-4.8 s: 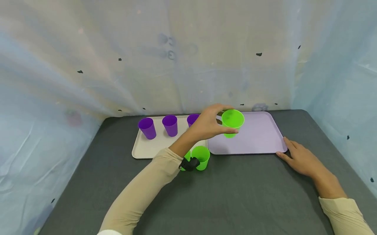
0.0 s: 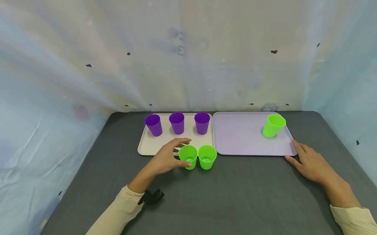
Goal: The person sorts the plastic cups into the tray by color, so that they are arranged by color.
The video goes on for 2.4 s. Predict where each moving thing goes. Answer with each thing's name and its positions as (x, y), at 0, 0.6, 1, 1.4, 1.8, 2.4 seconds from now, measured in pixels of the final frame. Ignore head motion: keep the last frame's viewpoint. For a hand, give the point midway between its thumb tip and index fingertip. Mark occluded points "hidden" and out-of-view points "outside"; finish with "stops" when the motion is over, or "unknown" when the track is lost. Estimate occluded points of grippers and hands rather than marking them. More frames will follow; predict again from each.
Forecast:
green plastic cup: (188, 157) (189, 157) (188, 157) (187, 155) (182, 148) (177, 141)
left hand: (189, 153) (186, 154) (186, 154) (185, 153) (180, 145) (175, 137)

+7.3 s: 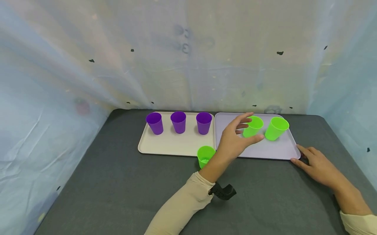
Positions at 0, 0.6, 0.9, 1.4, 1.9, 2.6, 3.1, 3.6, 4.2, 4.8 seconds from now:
green plastic cup: (206, 157) (206, 157) (206, 157) (207, 158) (207, 158) (209, 157) (206, 152) (213, 145) (229, 136) (231, 128)
left hand: (256, 125) (209, 148) (206, 152) (206, 155) (206, 156) (208, 157) (206, 151) (213, 143) (229, 132) (230, 124)

